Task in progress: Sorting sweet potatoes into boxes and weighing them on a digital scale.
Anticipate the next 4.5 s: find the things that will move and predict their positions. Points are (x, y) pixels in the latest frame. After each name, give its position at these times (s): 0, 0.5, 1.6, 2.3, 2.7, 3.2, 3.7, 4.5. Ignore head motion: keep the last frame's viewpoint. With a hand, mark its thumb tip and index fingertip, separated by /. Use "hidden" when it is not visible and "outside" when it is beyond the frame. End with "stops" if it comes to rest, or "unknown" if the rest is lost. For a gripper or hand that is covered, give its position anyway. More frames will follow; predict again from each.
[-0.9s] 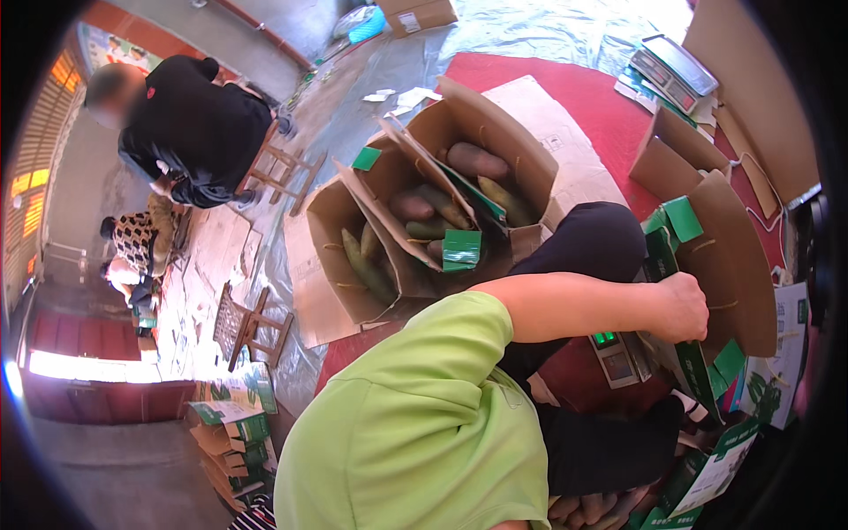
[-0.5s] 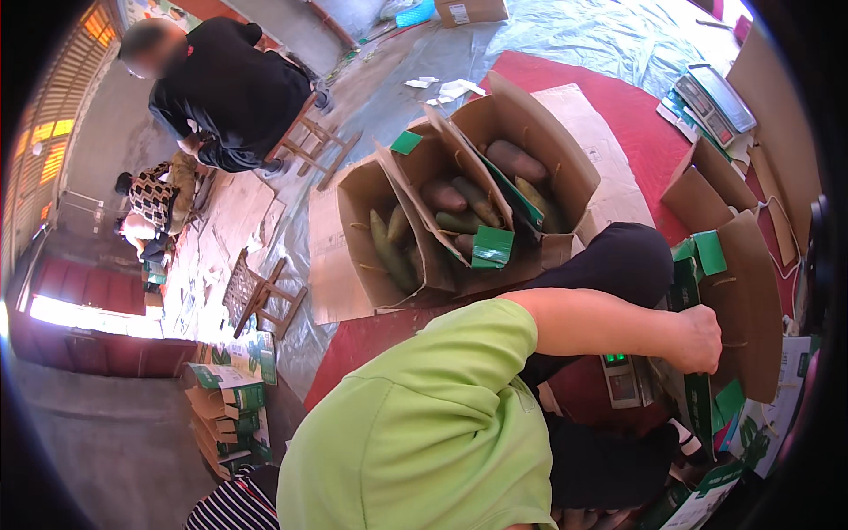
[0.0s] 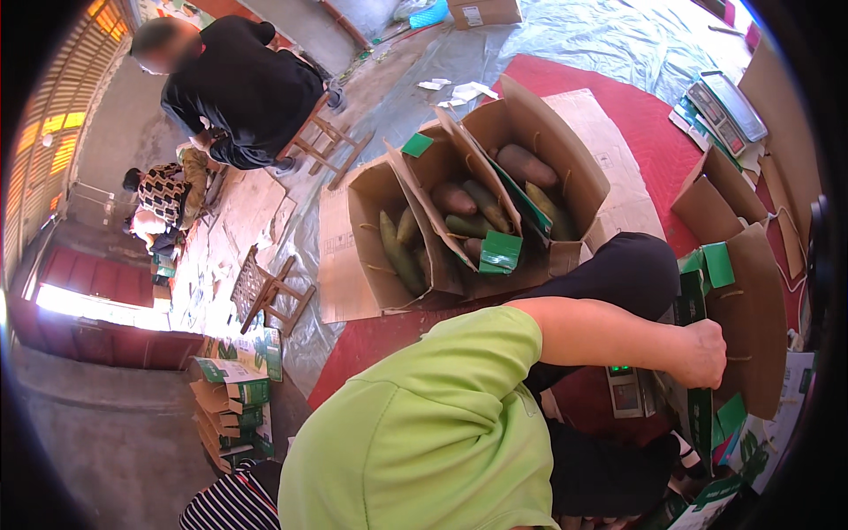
large brown sweet potato: hidden hidden (760, 430) (743, 409) (743, 407) (741, 407) stops
left hand: (697, 379)/(697, 382) (691, 377)/(692, 377) (703, 408)/(705, 397) (697, 406)/(697, 399) stops
right hand: (636, 461)/(647, 469) outside unknown

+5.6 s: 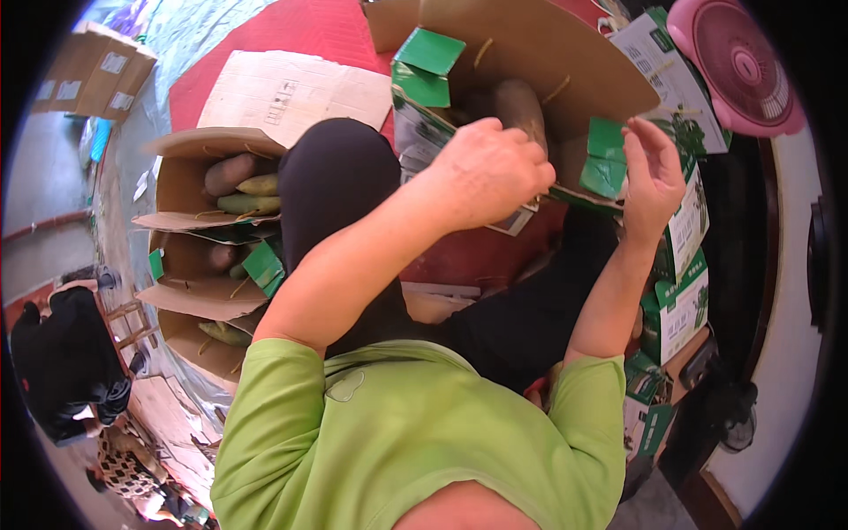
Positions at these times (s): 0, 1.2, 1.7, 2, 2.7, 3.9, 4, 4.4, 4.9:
green cardboard box with brown interior: (519, 106) (521, 123) (530, 97) (514, 84) (493, 92) (485, 95) (487, 96) (489, 93) (493, 98)
large brown sweet potato: (519, 113) (519, 113) (519, 113) (519, 113) (517, 105) (516, 106) (518, 107) (548, 84) (719, 257)
left hand: (529, 189)/(529, 179) (531, 176)/(523, 154) (540, 184)/(529, 165) (534, 190)/(521, 176) (562, 217)/(562, 200) (577, 219)/(575, 209) (580, 219)/(576, 205) (575, 216)/(570, 204) (569, 208)/(563, 199)
right hand: (629, 136)/(636, 120) (650, 183)/(653, 174) (685, 181)/(686, 173) (596, 95)/(596, 88) (507, 117)/(535, 84) (507, 125)/(525, 89) (516, 131)/(527, 86) (555, 115)/(559, 51) (710, 247)/(753, 262)

